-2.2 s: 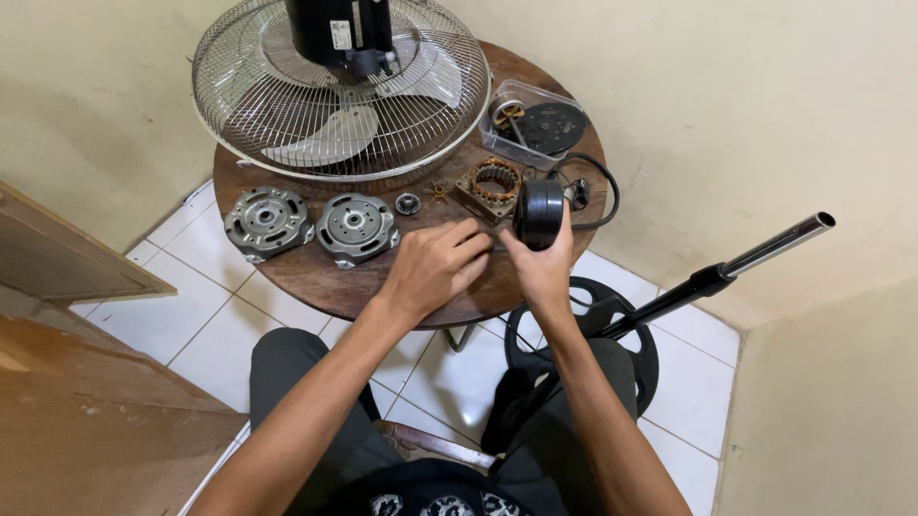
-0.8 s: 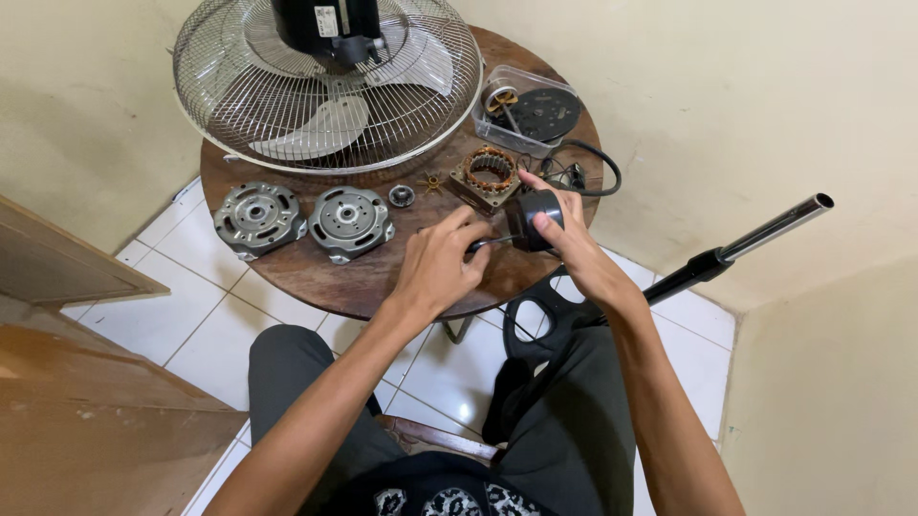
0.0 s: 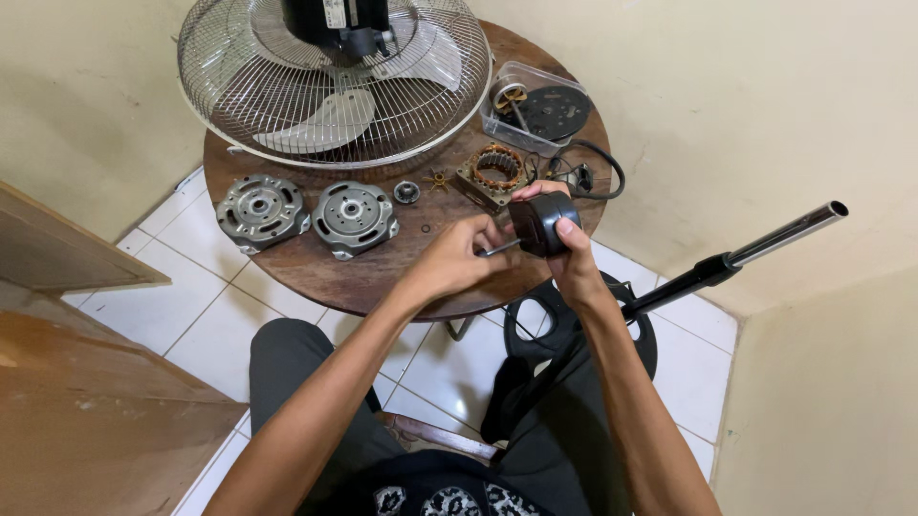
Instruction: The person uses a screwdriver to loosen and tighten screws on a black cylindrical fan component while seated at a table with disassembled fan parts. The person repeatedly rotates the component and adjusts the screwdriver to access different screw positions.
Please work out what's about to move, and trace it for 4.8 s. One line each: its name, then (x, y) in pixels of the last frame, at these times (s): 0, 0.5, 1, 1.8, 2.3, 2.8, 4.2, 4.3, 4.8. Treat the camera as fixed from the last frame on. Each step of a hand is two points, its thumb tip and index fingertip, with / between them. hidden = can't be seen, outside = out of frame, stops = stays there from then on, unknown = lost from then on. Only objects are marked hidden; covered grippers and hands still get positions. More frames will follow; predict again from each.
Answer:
black oval fan switch housing with cord: (544, 225) (535, 226) (540, 240) (539, 229) (541, 227) (542, 227) (544, 224) (545, 224) (588, 211)
left hand: (523, 261)/(500, 249) (481, 254)/(486, 236) (512, 258)/(494, 264) (502, 270)/(493, 250) (490, 252)/(492, 248) (489, 257)/(486, 244) (489, 254)/(483, 246) (489, 254)/(484, 246) (497, 258)/(499, 240)
right hand: (562, 224)/(531, 194) (546, 223)/(522, 196) (552, 247)/(516, 206) (554, 230)/(521, 198) (559, 229)/(526, 196) (559, 227)/(525, 196) (561, 222)/(530, 191) (564, 220)/(529, 191) (666, 185)/(574, 166)

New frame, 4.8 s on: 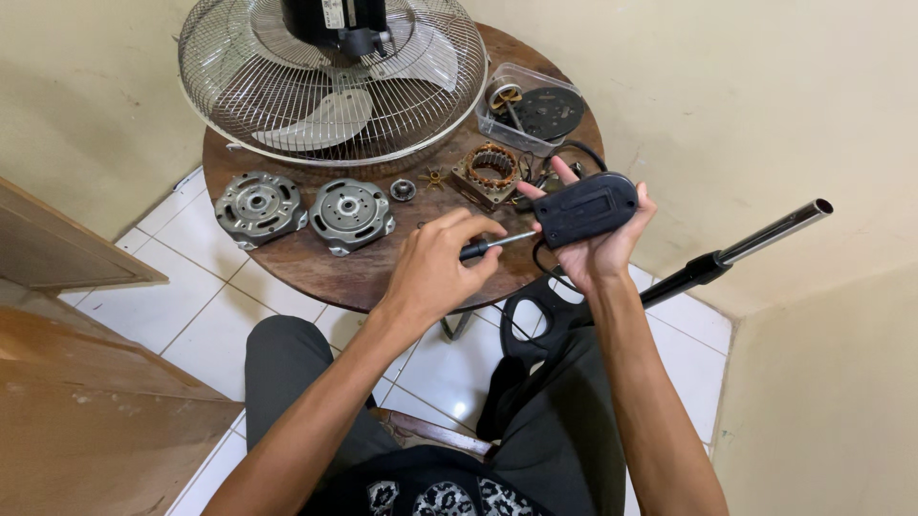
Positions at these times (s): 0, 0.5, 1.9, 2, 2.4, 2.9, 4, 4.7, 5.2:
black oval fan switch housing with cord: (584, 209) (563, 208) (516, 192) (512, 190) (511, 189) (519, 193) (509, 181) (471, 219) (478, 239)
black-handled screwdriver: (485, 245) (507, 247) (482, 256) (484, 250) (469, 242) (484, 254) (464, 226) (456, 240) (491, 200)
left hand: (495, 254)/(497, 236) (509, 257)/(509, 246) (483, 243)/(494, 243) (489, 254)/(472, 240) (476, 253)/(476, 228) (492, 255)/(495, 237) (466, 241)/(456, 214) (469, 244)/(455, 214) (499, 202)/(513, 171)
right hand: (658, 184)/(570, 166) (634, 186)/(543, 170) (512, 218)/(517, 197) (506, 218)/(513, 194) (500, 214)/(516, 188) (508, 228)/(526, 193) (491, 236)/(488, 200) (470, 247)/(494, 209) (481, 235)/(493, 212)

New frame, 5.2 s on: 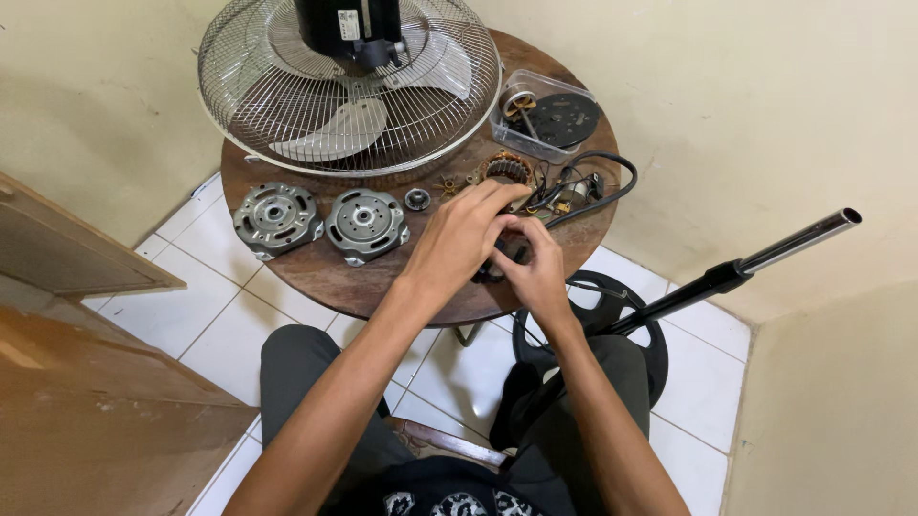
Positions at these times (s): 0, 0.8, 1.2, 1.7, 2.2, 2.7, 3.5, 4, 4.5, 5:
black oval fan switch housing with cord: (488, 252) (488, 255) (488, 255) (488, 255) (474, 244) (479, 242) (569, 238) (582, 251) (553, 243) (550, 237)
black-handled screwdriver: (501, 215) (506, 203) (522, 203) (508, 207) hidden hidden (508, 273) (513, 284) (495, 288) (497, 279)
left hand: (509, 216)/(523, 185) (519, 203)/(520, 184) (533, 211)/(541, 184) (523, 211)/(506, 201) (505, 223)/(508, 213) (492, 264)/(494, 252) (493, 288)/(533, 263) (526, 288)/(532, 283) (493, 303)/(485, 279) (504, 286)/(494, 272)
right hand: (491, 248)/(503, 224) (500, 234)/(515, 212) (518, 234)/(518, 217) (507, 242)/(514, 221) (481, 279)/(510, 232) (480, 274)/(508, 227) (548, 243)/(536, 221) (550, 268)/(563, 230) (521, 257)/(528, 232) (519, 243)/(525, 226)

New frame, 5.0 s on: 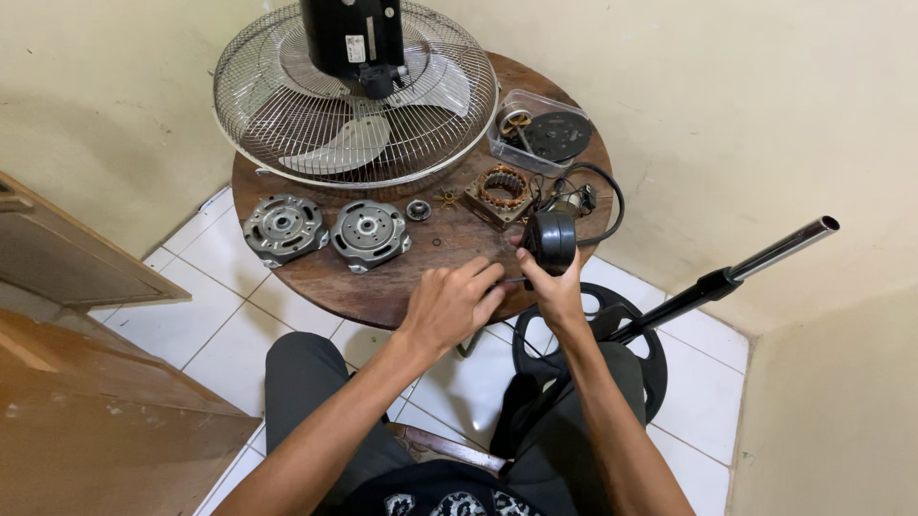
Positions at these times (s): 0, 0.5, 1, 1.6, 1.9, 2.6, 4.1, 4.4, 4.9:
black oval fan switch housing with cord: (549, 244) (538, 268) (524, 241) (547, 261) (554, 270) (555, 263) (512, 252) (511, 250) (517, 264)
black-handled screwdriver: (499, 284) (483, 292) (481, 285) (491, 291) (483, 309) (501, 289) (458, 273) (459, 275) (467, 284)
left hand: (506, 290)/(496, 277) (511, 295)/(492, 317) (486, 293)/(486, 271) (500, 294)/(489, 290) (506, 294)/(501, 295) (511, 296)/(502, 281) (461, 283)/(458, 266) (465, 280)/(460, 272) (470, 285)/(468, 275)
right hand: (521, 251)/(526, 235) (507, 282)/(514, 248) (495, 255)/(511, 244) (513, 271)/(541, 224) (521, 280)/(546, 232) (521, 269)/(551, 225) (500, 296)/(516, 234) (497, 297)/(508, 231) (496, 308)/(511, 244)

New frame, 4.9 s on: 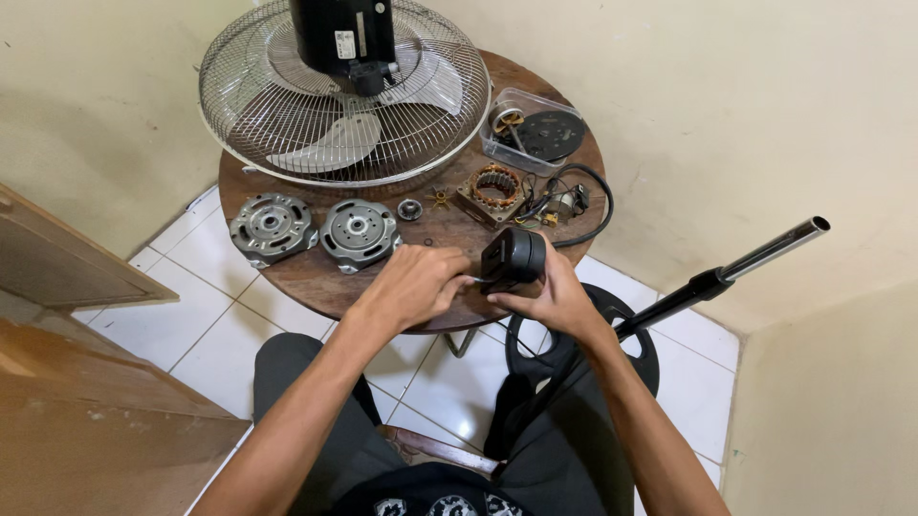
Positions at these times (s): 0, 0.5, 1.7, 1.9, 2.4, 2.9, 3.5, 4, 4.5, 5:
black oval fan switch housing with cord: (512, 259) (508, 261) (508, 261) (511, 259) (499, 277) (497, 271) (500, 276) (499, 272) (527, 230) (535, 219)
black-handled screwdriver: (462, 280) (453, 282) (453, 280) (460, 285) (445, 282) (447, 286) (445, 282) (446, 278) (458, 271) (479, 271)
left hand: (465, 281)/(462, 271) (460, 291)/(453, 269) (462, 292)/(461, 266) (459, 288)/(460, 277) (457, 293)/(461, 286) (464, 292)/(467, 286) (452, 289)/(452, 274) (457, 277)/(455, 292) (468, 275)/(470, 263) (487, 280)/(500, 255)
right hand: (491, 304)/(506, 239) (486, 306)/(495, 254) (486, 301)/(504, 246) (483, 300)/(502, 250) (484, 310)/(491, 249) (482, 309)/(490, 246) (485, 308)/(495, 244) (489, 307)/(495, 241) (511, 273)/(513, 225) (544, 252)/(520, 214)

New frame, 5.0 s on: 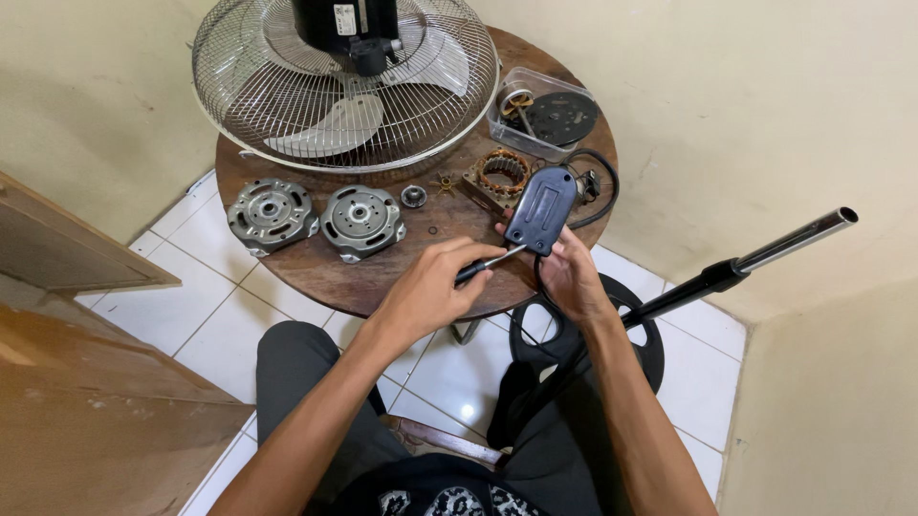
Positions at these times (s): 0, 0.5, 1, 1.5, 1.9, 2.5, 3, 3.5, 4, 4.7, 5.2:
black oval fan switch housing with cord: (541, 211) (529, 216) (515, 209) (526, 208) (520, 209) (468, 241) (477, 244) (484, 256) (484, 256) (480, 240) (474, 242)
black-handled screwdriver: (482, 265) (487, 271) (485, 260) (487, 258) (474, 263) (523, 195) (523, 197) (522, 200) (518, 201) hidden hidden
left hand: (490, 275)/(503, 249) (496, 280)/(507, 256) (466, 279)/(500, 252) (508, 262)/(512, 248) (445, 212)/(464, 214) (526, 162)/(540, 171) (552, 151)/(552, 162) (542, 211)/(546, 197) (526, 213)/(528, 192) (514, 219)/(515, 206) (514, 250)/(504, 245)
right hand: (550, 245)/(524, 205) (542, 252)/(525, 208) (517, 245)/(520, 203) (526, 243)/(535, 206) (488, 271)/(549, 200) (482, 276)/(471, 249) (504, 243)/(515, 208) (518, 233)/(520, 213) (508, 241)/(512, 218) (501, 255)/(506, 224) (494, 251)/(496, 232)

